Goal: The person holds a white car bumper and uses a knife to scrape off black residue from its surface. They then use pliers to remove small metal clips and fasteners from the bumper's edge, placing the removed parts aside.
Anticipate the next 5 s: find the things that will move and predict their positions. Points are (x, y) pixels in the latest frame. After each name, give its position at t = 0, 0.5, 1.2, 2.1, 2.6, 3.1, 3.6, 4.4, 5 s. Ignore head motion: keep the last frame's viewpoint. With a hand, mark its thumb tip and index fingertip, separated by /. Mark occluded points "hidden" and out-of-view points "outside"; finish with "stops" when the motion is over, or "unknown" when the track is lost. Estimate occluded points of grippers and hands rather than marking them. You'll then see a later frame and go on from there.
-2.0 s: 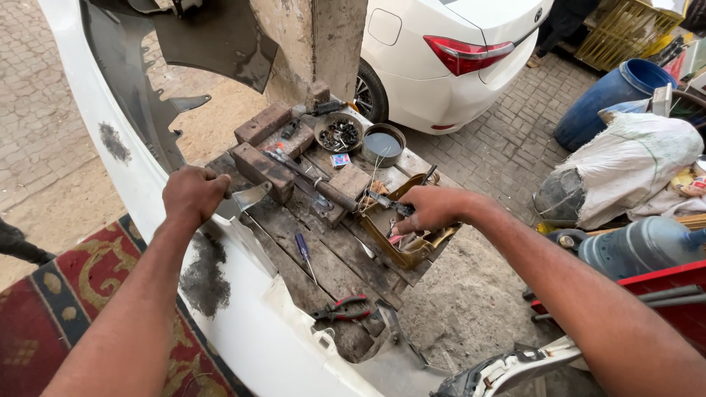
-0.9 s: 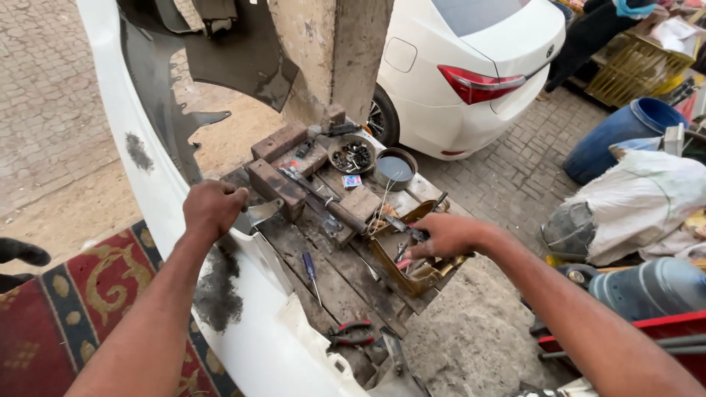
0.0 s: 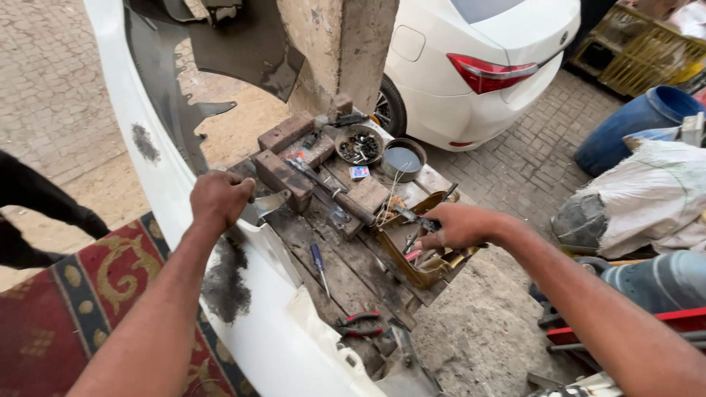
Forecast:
white car bumper: (254, 271) (253, 269) (255, 272) (257, 273) (257, 271) (256, 274) (254, 277) (225, 301) (185, 333)
knife with black plastic piece: (424, 222) (424, 220) (422, 221) (423, 224) (422, 224) (420, 227) (418, 232) (401, 248) (379, 232)
left hand: (253, 183)/(250, 199) (253, 184)/(251, 200) (248, 185)/(246, 200) (248, 186)/(250, 199) (248, 185)/(250, 198) (246, 186)/(249, 199) (245, 188)/(244, 205) (182, 219)/(175, 222) (111, 267)/(110, 266)
right hand: (420, 242)/(426, 244) (423, 243)/(427, 244) (421, 244)/(426, 244) (421, 247)/(428, 248) (420, 246)/(425, 246) (416, 252)/(424, 251) (414, 254)/(420, 254) (394, 268)/(418, 264) (366, 258)/(396, 246)

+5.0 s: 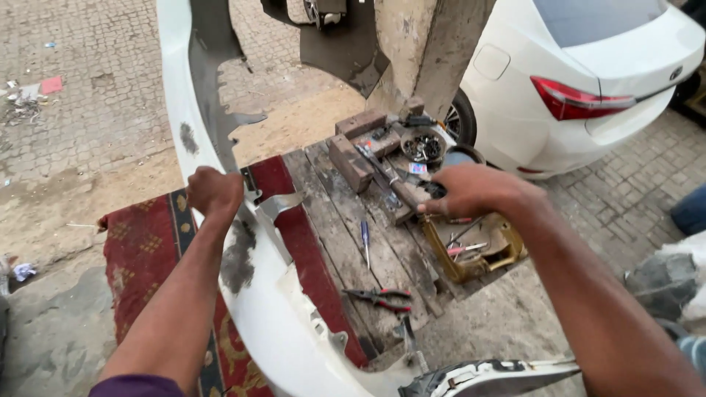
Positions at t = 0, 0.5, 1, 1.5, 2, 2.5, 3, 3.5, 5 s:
white car bumper: (261, 248) (275, 251) (283, 230) (263, 237) (313, 247) (334, 247) (285, 267) (309, 246) (368, 255)
knife with black plastic piece: (430, 189) (426, 283) (480, 267) (441, 247) (516, 253) (530, 244) (469, 269) (514, 218) (543, 229)
left hand: (226, 183)/(225, 183) (245, 188)/(242, 188) (242, 167)/(239, 169) (220, 182)/(218, 185) (267, 176)/(251, 188) (284, 183)/(281, 176) (247, 197)/(234, 199) (266, 183)/(267, 180) (511, 284)/(506, 262)
right hand: (416, 205)/(442, 205) (485, 344)/(449, 322) (500, 339)/(462, 313) (469, 316)/(430, 293) (568, 299)/(490, 285) (546, 312)/(505, 279) (481, 360)/(473, 327) (517, 292)/(489, 255) (538, 309)/(504, 270)

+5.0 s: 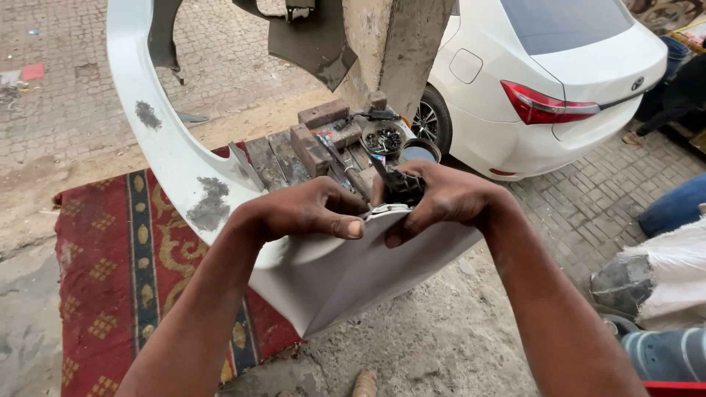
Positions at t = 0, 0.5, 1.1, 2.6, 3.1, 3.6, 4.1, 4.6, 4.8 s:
white car bumper: (234, 198) (204, 187) (214, 208) (174, 190) (186, 204) (220, 212) (234, 203) (218, 210) (231, 214)
knife with black plastic piece: (397, 182) (399, 184) (361, 227) hidden (156, 371) (348, 193) (385, 221) (355, 226) (371, 213)
left hand: (365, 230)/(382, 219) (252, 129)/(230, 114) (215, 165)/(177, 174) (154, 213)/(152, 201) (178, 228)/(177, 232) (186, 241)/(172, 245) (206, 234)/(194, 237) (169, 241)/(164, 242) (175, 249)/(171, 249)
right hand: (387, 252)/(367, 221) (397, 253)/(377, 225) (366, 285)/(349, 257) (149, 353)/(172, 338) (175, 386)/(180, 358) (323, 218)/(350, 213) (366, 244)/(379, 243) (350, 255)/(364, 248) (362, 239)/(379, 231)

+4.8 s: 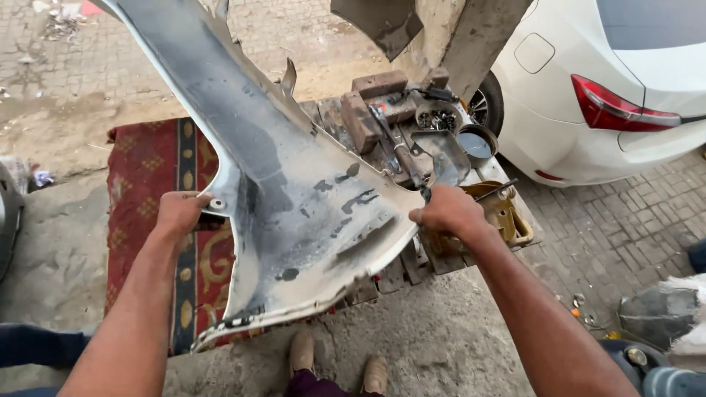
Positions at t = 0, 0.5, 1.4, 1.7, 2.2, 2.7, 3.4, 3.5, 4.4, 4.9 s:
white car bumper: (281, 171) (298, 169) (285, 167) (272, 165) (279, 170) (295, 163) (298, 165) (296, 164) (293, 160) (290, 168)
knife with black plastic piece: (426, 194) (432, 193) (422, 200) (401, 200) (379, 226) (397, 215) (395, 224) (390, 221) (367, 211) (357, 234)
left hand: (221, 198)/(216, 198) (308, 209)/(315, 206) (246, 205)/(219, 188) (234, 196)/(205, 178) (235, 233)/(199, 218) (261, 241)/(248, 195) (254, 243)/(244, 200) (258, 245)/(247, 196) (269, 213)/(279, 220) (278, 206)/(280, 215)
right hand: (413, 219)/(430, 214) (431, 219)/(441, 211) (415, 225)/(430, 224) (396, 225)/(413, 222) (379, 245)/(393, 240) (393, 234)/(408, 229) (390, 242)/(408, 238) (385, 240)/(403, 236) (369, 226)/(378, 213) (359, 251)/(368, 241)

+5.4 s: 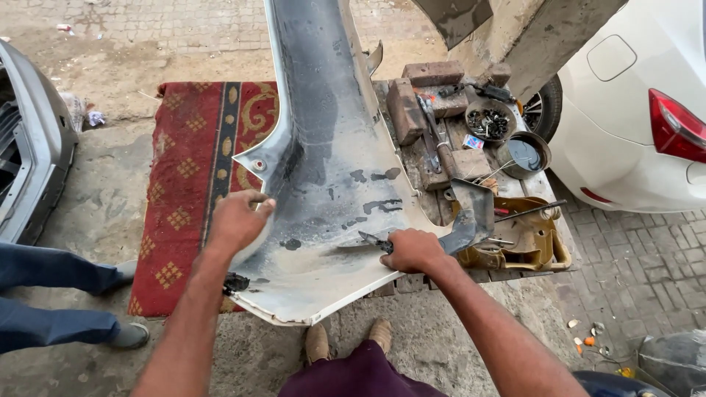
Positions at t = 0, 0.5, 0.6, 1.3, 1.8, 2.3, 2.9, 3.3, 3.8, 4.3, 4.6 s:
knife with black plastic piece: (383, 244) (390, 234) (387, 235) (391, 230) (392, 231) (388, 235) (385, 236) (391, 231) (396, 228) stops
left hand: (275, 204)/(270, 202) (265, 230)/(263, 179) (259, 237)/(265, 191) (270, 253)/(273, 210) (276, 247)/(274, 235) (277, 256)/(271, 247) (276, 257)/(271, 249) (286, 247)/(274, 243) (286, 241)/(286, 238) stops
right hand: (382, 259)/(391, 249) (387, 248)/(397, 240) (385, 249)/(395, 241) (390, 241)/(400, 235) (396, 244)/(404, 241) (395, 247)/(401, 242) (391, 254)/(399, 242) (398, 246)/(404, 236) stops

